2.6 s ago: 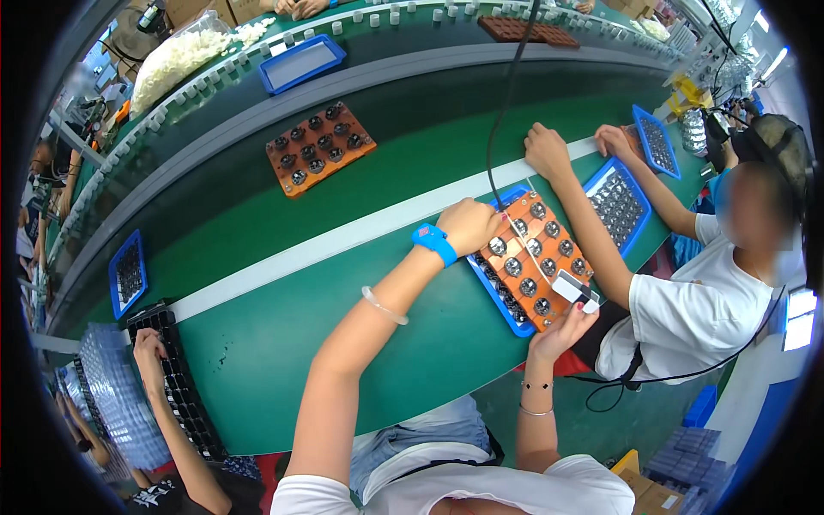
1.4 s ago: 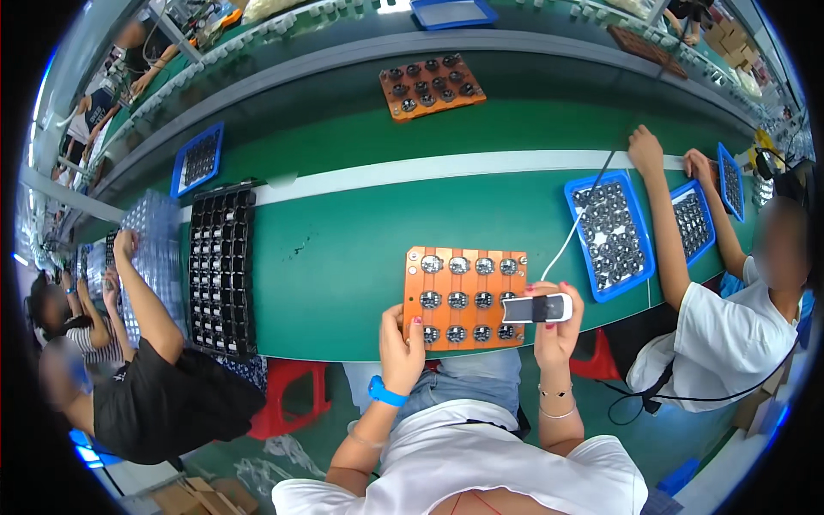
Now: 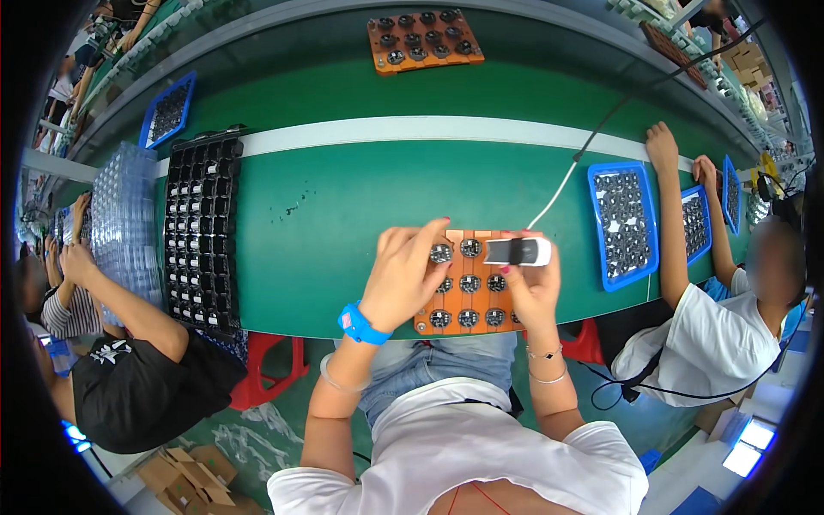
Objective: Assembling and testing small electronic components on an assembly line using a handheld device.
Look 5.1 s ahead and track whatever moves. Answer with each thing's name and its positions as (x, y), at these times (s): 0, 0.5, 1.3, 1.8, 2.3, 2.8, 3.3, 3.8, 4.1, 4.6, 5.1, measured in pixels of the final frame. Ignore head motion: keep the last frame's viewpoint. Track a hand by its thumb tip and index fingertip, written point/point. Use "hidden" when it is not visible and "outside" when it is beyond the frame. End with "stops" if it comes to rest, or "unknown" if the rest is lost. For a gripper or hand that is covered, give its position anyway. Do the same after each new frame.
white corded handheld tester clip: (519, 252) (504, 256) (532, 253) (570, 254) (555, 255) (562, 284) (579, 283) (548, 293) (571, 283) (534, 290) (556, 275)
left hand: (453, 270)/(452, 226) (479, 268)/(484, 230) (499, 260)/(515, 224) (504, 256)/(523, 218) (532, 259)/(550, 223) (524, 292)/(535, 267) (529, 291)/(541, 259) (522, 297)/(535, 265) (522, 295)/(532, 253) (504, 294)/(517, 256) (500, 291)/(506, 252)
right hand: (496, 268)/(514, 233) (505, 271)/(511, 237) (529, 266)/(538, 236) (555, 264)/(573, 237) (547, 267)/(559, 239) (553, 295)/(561, 272) (564, 296)/(578, 270) (543, 301)/(545, 274) (552, 296)/(564, 268) (533, 296)/(532, 269) (541, 291)/(552, 261)

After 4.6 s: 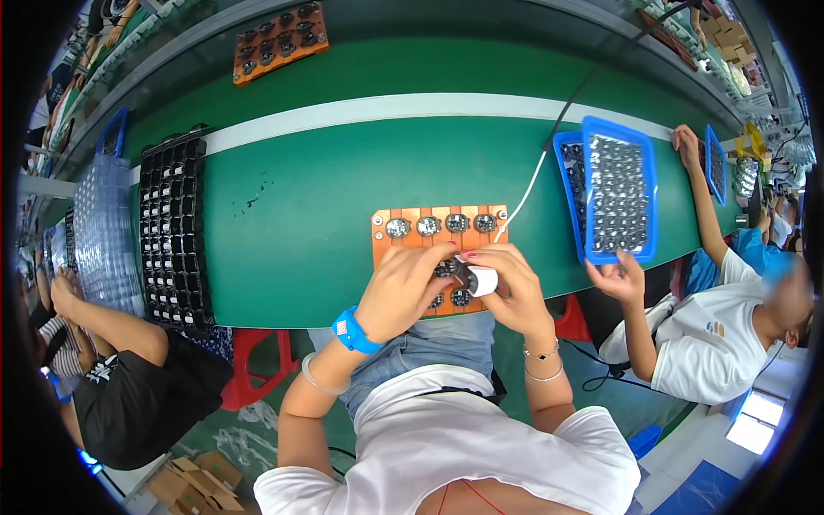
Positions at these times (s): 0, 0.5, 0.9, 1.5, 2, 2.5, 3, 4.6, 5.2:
white corded handheld tester clip: (476, 278) (504, 261) (461, 266) (451, 262) (461, 289) (452, 296) (480, 291) (490, 292) (517, 289)
left hand: (445, 281)/(453, 243) (442, 278)/(442, 238) (417, 272)/(418, 240) (429, 270)/(427, 239) (411, 294)/(414, 263) (423, 306)/(422, 270) (438, 302)/(441, 270) (459, 293)/(471, 263) (489, 291)/(500, 257)
right hand: (478, 284)/(472, 257) (488, 278)/(499, 246) (461, 276)/(457, 246) (453, 272)/(447, 244) (462, 301)/(455, 270) (453, 306)/(445, 280) (479, 304)/(474, 276) (491, 301)/(490, 278) (518, 300)/(517, 273)

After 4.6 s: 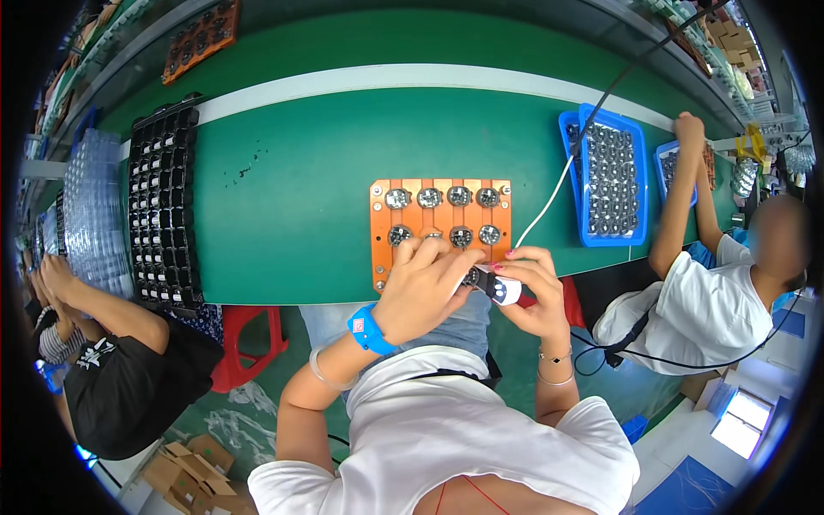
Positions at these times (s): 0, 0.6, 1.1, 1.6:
orange fixture board with round components: (440, 233) (440, 233) (440, 233) (454, 168)
white corded handheld tester clip: (498, 287) (527, 284) (599, 268) (632, 255)
left hand: (465, 287)/(480, 255) (496, 286)/(511, 250) (475, 292)/(493, 253) (436, 242)/(416, 180)
right hand: (498, 296)/(499, 272) (527, 296)/(528, 268) (596, 284)/(610, 255) (639, 271)/(645, 252)

